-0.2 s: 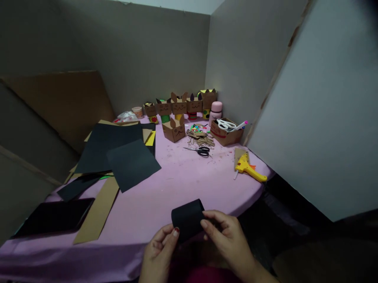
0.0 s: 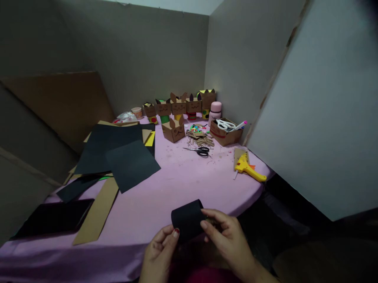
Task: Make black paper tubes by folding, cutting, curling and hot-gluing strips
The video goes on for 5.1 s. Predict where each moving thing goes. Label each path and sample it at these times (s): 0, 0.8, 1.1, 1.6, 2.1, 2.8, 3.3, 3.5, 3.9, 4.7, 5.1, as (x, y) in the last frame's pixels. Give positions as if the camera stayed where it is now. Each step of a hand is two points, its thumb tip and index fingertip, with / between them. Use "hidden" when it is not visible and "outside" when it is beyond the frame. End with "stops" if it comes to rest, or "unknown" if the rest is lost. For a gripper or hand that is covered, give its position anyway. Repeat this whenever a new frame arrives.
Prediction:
black paper tube: (188, 219) (190, 221) (190, 221) (189, 221) (189, 221) (187, 217) (186, 218) (186, 219) (186, 221) (184, 224) (180, 224)
left hand: (183, 229)/(182, 226) (183, 231)/(182, 227) (183, 232)/(182, 230) (182, 230)/(183, 228) (181, 230)/(181, 222) (178, 228)/(178, 224) (178, 226)/(176, 220) (178, 226)/(176, 219) (177, 226)/(177, 220) (187, 232)/(186, 224) (185, 230)/(186, 219)
right hand: (202, 221)/(197, 211) (203, 218)/(201, 221) (202, 217)/(200, 220) (201, 218)/(201, 221) (200, 219)/(201, 222) (200, 220)/(201, 221) (198, 220)/(202, 222) (197, 220)/(202, 223) (197, 223)/(201, 224) (196, 227)/(199, 228) (199, 232)/(193, 223)

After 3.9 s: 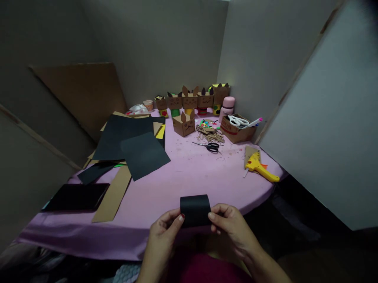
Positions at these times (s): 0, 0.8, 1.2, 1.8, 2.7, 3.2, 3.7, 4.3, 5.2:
left hand: (187, 215)/(186, 209) (196, 221)/(195, 214) (195, 218)/(196, 210) (195, 219)/(193, 210) (194, 221)/(193, 212) (195, 222)/(194, 215) (197, 221)/(196, 210) (188, 218)/(188, 212) (197, 222)/(195, 214)
right hand: (207, 214)/(210, 216) (206, 217)/(208, 219) (209, 222)/(202, 213) (212, 224)/(200, 211) (214, 224)/(202, 209) (213, 221)/(203, 218) (212, 212)/(210, 220) (212, 211)/(211, 219) (209, 221)/(206, 228)

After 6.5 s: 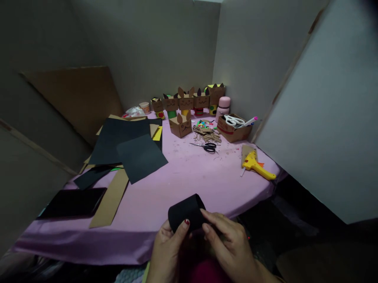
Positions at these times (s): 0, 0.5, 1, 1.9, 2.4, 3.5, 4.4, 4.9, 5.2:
black paper tube: (187, 214) (187, 214) (186, 213) (184, 213) (187, 215) (194, 220) (186, 214) (196, 208) (194, 209)
left hand: (193, 222)/(191, 213) (193, 221)/(191, 211) (192, 219)/(189, 207) (190, 220)/(187, 208) (193, 224)/(190, 214) (198, 227)/(200, 216) (192, 225)/(190, 216) (186, 223)/(186, 216) (184, 225)/(183, 214)
right hand: (208, 227)/(197, 211) (208, 227)/(198, 210) (209, 228)/(197, 210) (208, 228)/(197, 212) (206, 221)/(203, 224) (208, 222)/(203, 220) (208, 221)/(198, 218) (211, 213)/(209, 217) (210, 215)/(208, 218)

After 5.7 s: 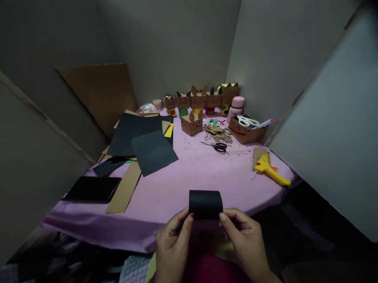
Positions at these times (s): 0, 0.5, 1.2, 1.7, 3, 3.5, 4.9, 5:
black paper tube: (206, 204) (205, 202) (195, 211) (193, 210) (197, 214) stops
left hand: (192, 217)/(192, 207) (197, 215)/(194, 210) (205, 222)/(203, 217) (205, 219)/(202, 213) (207, 227)/(207, 223) (209, 229)/(208, 228) (208, 223)/(206, 219) (208, 224)/(207, 220)
right hand: (220, 215)/(217, 218) (225, 217)/(218, 216) (219, 221)/(209, 215) (218, 222)/(207, 210) (216, 217)/(214, 220) (215, 216)/(212, 220) (215, 223)/(212, 235) (216, 223)/(214, 235)

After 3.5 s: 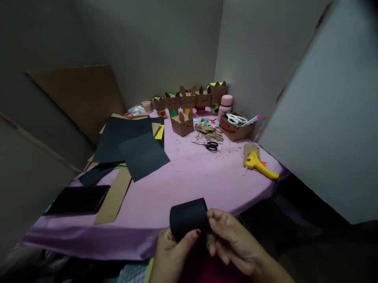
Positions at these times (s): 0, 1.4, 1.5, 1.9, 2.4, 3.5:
black paper tube: (190, 218) (188, 216) (189, 217) (193, 202) (186, 169) (187, 171)
left hand: (201, 231)/(200, 231) (199, 226)/(198, 221) (199, 226)/(199, 222) (185, 212)/(186, 212) (180, 175)/(180, 174) (179, 180)/(178, 178)
right hand: (206, 218)/(204, 221) (207, 224)/(204, 236) (207, 225)/(206, 236) (206, 205)/(208, 214) (196, 171)/(196, 176) (198, 173)/(199, 177)

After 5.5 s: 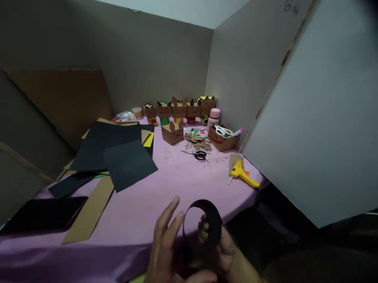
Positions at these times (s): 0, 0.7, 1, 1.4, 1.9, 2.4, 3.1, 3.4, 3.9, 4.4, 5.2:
black paper tube: hidden (191, 214) (189, 218) (186, 223) (193, 218) (192, 222) (190, 220) (189, 208) (182, 200) (182, 200) (182, 214)
left hand: (206, 263)/(183, 216) (184, 229)/(190, 222) (192, 233)/(197, 232) (196, 236)/(200, 231) (185, 224)/(187, 224) (184, 222)/(184, 231) (181, 222)/(181, 232) (180, 222)/(180, 230) (175, 219)/(175, 215) (171, 221)/(173, 219) (178, 226)/(179, 222)

